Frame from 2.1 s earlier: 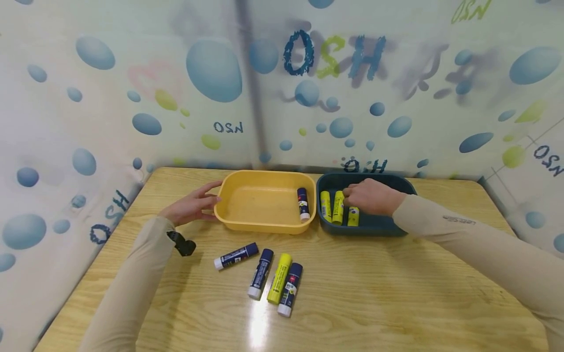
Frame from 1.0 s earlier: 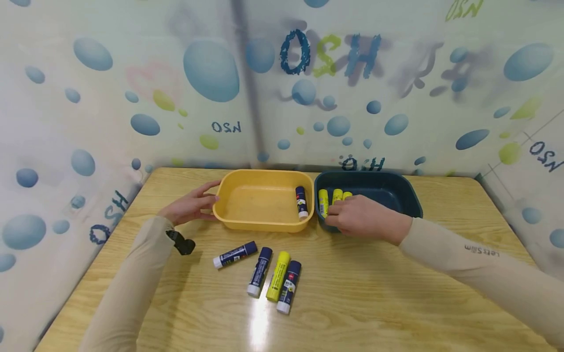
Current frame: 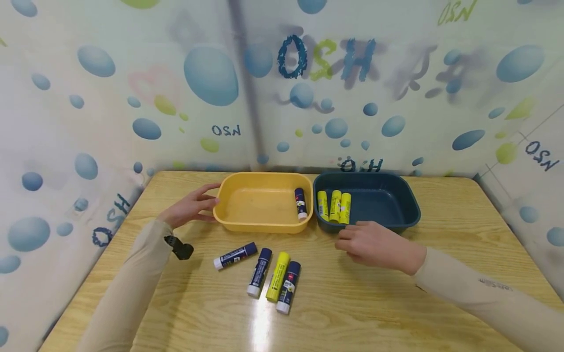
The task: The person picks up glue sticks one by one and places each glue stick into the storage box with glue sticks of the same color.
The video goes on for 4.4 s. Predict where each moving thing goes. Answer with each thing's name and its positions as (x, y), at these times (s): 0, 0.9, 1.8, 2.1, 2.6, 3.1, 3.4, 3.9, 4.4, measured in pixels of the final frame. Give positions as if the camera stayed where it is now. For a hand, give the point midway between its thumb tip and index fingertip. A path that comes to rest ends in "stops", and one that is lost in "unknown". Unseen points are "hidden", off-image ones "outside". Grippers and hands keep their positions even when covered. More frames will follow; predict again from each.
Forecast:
dark blue glue stick: (235, 256) (235, 256) (235, 256) (235, 256) (237, 256) (236, 255) (238, 254) (243, 251) (251, 232)
left hand: (215, 193) (200, 214) (232, 247) (237, 255) (235, 257) (234, 256) (235, 255) (243, 250) (248, 233)
right hand: (339, 251) (376, 232) (409, 196) (410, 191) (408, 195) stops

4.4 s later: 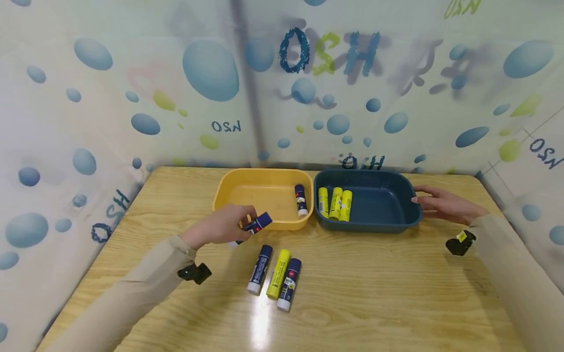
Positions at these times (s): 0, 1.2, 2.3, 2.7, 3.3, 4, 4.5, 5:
dark blue glue stick: (251, 229) (268, 194) (280, 196) (286, 200) stops
left hand: (249, 230) (267, 192) (279, 197) (286, 201) (288, 198) (292, 206) (288, 227) (278, 246)

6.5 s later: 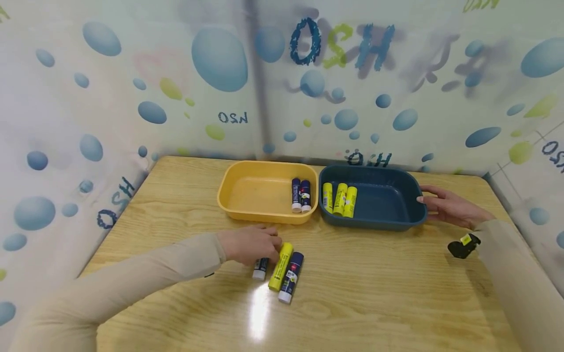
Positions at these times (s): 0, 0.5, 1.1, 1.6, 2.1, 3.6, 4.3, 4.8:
dark blue glue stick: (263, 263) (265, 262) (268, 245) (274, 216) (274, 194) (289, 199) (289, 201) (289, 196)
left hand: (259, 264) (261, 265) (260, 246) (265, 218) (266, 197) (289, 200) (291, 198) (280, 193)

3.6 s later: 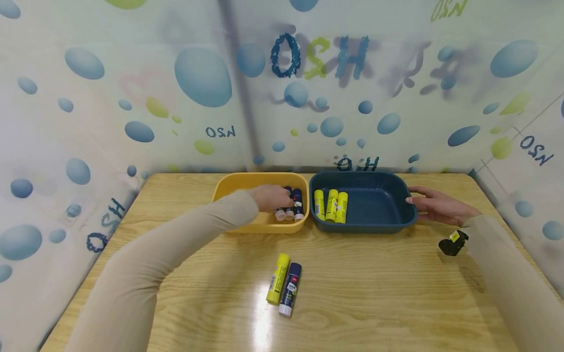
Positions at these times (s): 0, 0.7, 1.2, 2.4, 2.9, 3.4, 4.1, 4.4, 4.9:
yellow glue stick: (278, 279) (278, 279) (278, 279) (278, 279) (278, 279) (270, 286) (270, 287) (273, 285) (275, 266)
left hand: (280, 209) (282, 206) (271, 202) (282, 251) (277, 280) (271, 282) (271, 284) (267, 283) (269, 265)

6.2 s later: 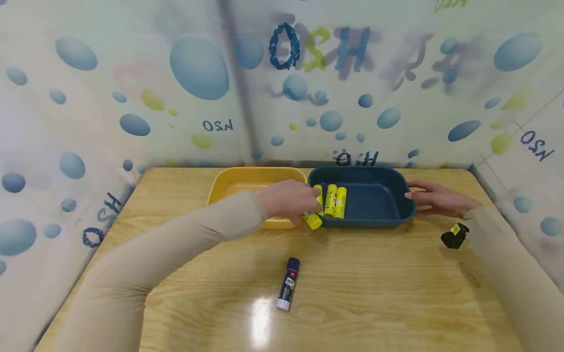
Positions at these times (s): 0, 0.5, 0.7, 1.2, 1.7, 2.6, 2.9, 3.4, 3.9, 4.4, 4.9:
yellow glue stick: (309, 215) (329, 207) (338, 204) (349, 200) (357, 197) (367, 203) (367, 207) (359, 214) (353, 213) (349, 204) (349, 204)
left hand: (305, 217) (323, 206) (331, 203) (343, 200) (352, 199) (361, 203) (365, 203) (362, 205) (357, 206) (343, 210) (321, 222)

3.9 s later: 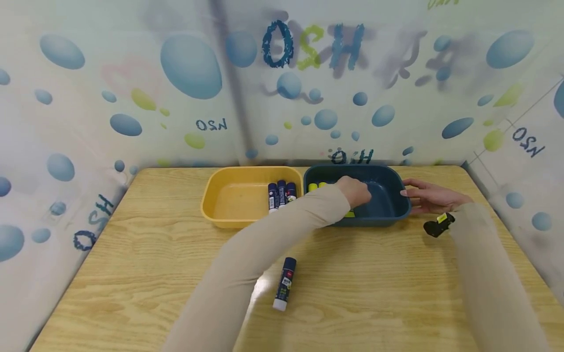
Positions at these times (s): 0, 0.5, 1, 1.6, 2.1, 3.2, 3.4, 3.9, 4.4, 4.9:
dark blue glue stick with red logo: (285, 284) (285, 284) (285, 284) (285, 284) (285, 284) (288, 287) (288, 286) (287, 283) (285, 270) (276, 243)
left hand: (353, 204) (339, 209) (317, 221) (297, 250) (284, 272) (287, 294) (287, 293) (285, 290) (283, 276) (270, 247)

